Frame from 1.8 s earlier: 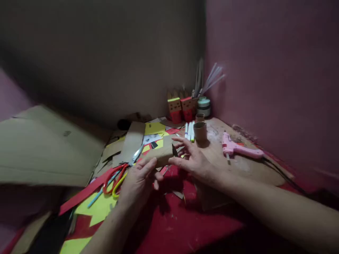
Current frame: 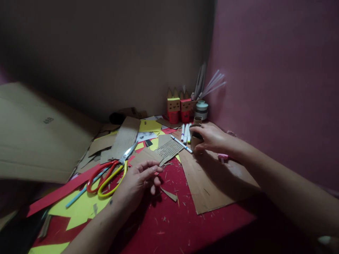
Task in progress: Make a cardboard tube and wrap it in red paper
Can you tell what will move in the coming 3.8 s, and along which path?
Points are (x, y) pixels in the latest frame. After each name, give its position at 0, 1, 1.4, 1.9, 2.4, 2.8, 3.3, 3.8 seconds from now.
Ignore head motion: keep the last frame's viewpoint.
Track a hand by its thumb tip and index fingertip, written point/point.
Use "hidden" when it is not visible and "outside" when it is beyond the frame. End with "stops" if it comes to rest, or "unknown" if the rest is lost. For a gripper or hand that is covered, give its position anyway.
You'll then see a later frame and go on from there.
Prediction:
narrow cardboard tube: (198, 121) (216, 148) (205, 158) (203, 159) (186, 148) (169, 133) (153, 119) (153, 119)
long cardboard strip: (125, 139) (125, 139) (125, 139) (125, 139) (125, 139) (125, 139) (125, 139) (127, 130)
left hand: (160, 167)/(159, 164) (162, 169)/(161, 170) (163, 169)/(162, 169) (162, 168)/(162, 169) (163, 169)/(163, 171) (145, 159)/(145, 160) (112, 152)/(109, 146) (120, 141)/(116, 143)
right hand: (196, 149)/(192, 137) (224, 146)/(222, 146) (213, 160)/(206, 152) (211, 163)/(205, 158) (196, 150)/(194, 152) (154, 119)/(152, 108) (165, 169)/(161, 172) (167, 171)/(160, 174)

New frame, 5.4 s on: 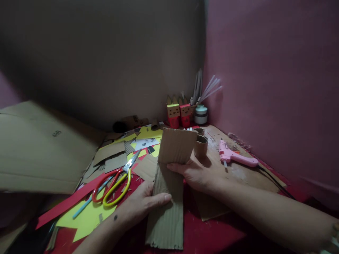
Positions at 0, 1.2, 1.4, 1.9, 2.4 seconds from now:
long cardboard strip: (169, 185) (180, 189) (182, 192) (190, 208) (192, 208)
right hand: (168, 167)/(166, 155) (172, 159)/(171, 152) (169, 169)/(166, 163) (169, 193)/(165, 186) (171, 191)/(164, 182)

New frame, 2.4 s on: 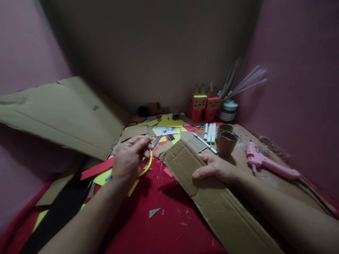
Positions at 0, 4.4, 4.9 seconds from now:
red and yellow scissors: (144, 158) hidden (138, 163)
right hand: (194, 178)/(186, 169) (202, 183)/(184, 166) (203, 183)/(181, 162)

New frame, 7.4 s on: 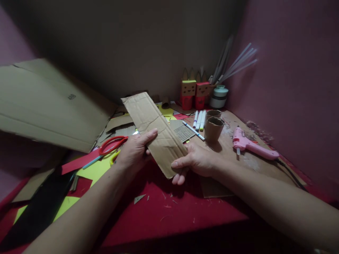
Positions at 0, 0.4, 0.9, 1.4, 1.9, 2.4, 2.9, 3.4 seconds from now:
long cardboard strip: (156, 135) (146, 121) (156, 129) (162, 130) (181, 140) (178, 132) (181, 132) (183, 127)
right hand: (171, 169)/(163, 162) (171, 154)/(168, 154) (183, 147)/(168, 138) (182, 148)/(173, 122) (181, 141)/(175, 130) (174, 148)/(173, 139) (176, 143)/(177, 135) (177, 142)/(179, 133)

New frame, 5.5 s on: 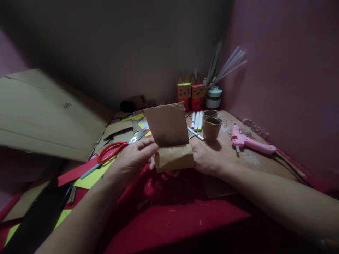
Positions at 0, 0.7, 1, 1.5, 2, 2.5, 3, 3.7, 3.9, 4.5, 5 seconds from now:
long cardboard strip: (169, 139) (171, 142) (171, 147) (168, 156) (185, 125) (182, 131) (177, 151) (176, 163) (180, 183) (182, 192) (185, 193)
small cardboard rectangle: (154, 144) (154, 144) (154, 144) (154, 144) (154, 144) (156, 142) (120, 131) (139, 141) (151, 149) (159, 158) (161, 159)
right hand: (170, 159)/(161, 158) (173, 162)/(166, 163) (176, 166)/(167, 160) (184, 177)/(160, 158) (192, 129)/(178, 128) (190, 124)/(171, 134) (182, 139)/(165, 151) (177, 149)/(163, 165) (174, 156)/(162, 156) (178, 185)/(159, 166) (179, 181)/(158, 162)

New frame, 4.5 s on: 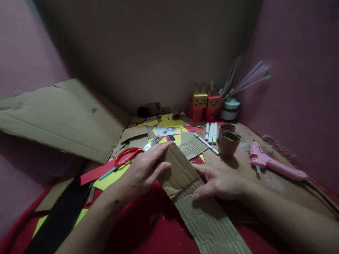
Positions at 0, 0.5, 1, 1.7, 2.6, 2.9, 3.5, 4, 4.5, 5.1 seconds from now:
long cardboard strip: (200, 212) (203, 213) (209, 211) (201, 199) (198, 196) (198, 194) (195, 195) (196, 198) (193, 197) (192, 195)
small cardboard rectangle: (177, 171) (179, 172) (176, 168) (176, 153) (173, 150) (174, 149) (175, 148) (176, 148) (175, 148) (176, 150)
left hand: (169, 164)/(176, 144) (171, 166)/(177, 145) (171, 162)/(172, 140) (184, 169)/(182, 162) unknown
right hand: (196, 203)/(175, 178) (195, 198)/(174, 174) (187, 176)/(183, 180) (191, 165)/(181, 163) (186, 172)/(180, 173) (186, 166)/(180, 171) (185, 167)/(185, 176) (187, 165)/(178, 166) (186, 165)/(176, 167) (186, 169)/(180, 168)

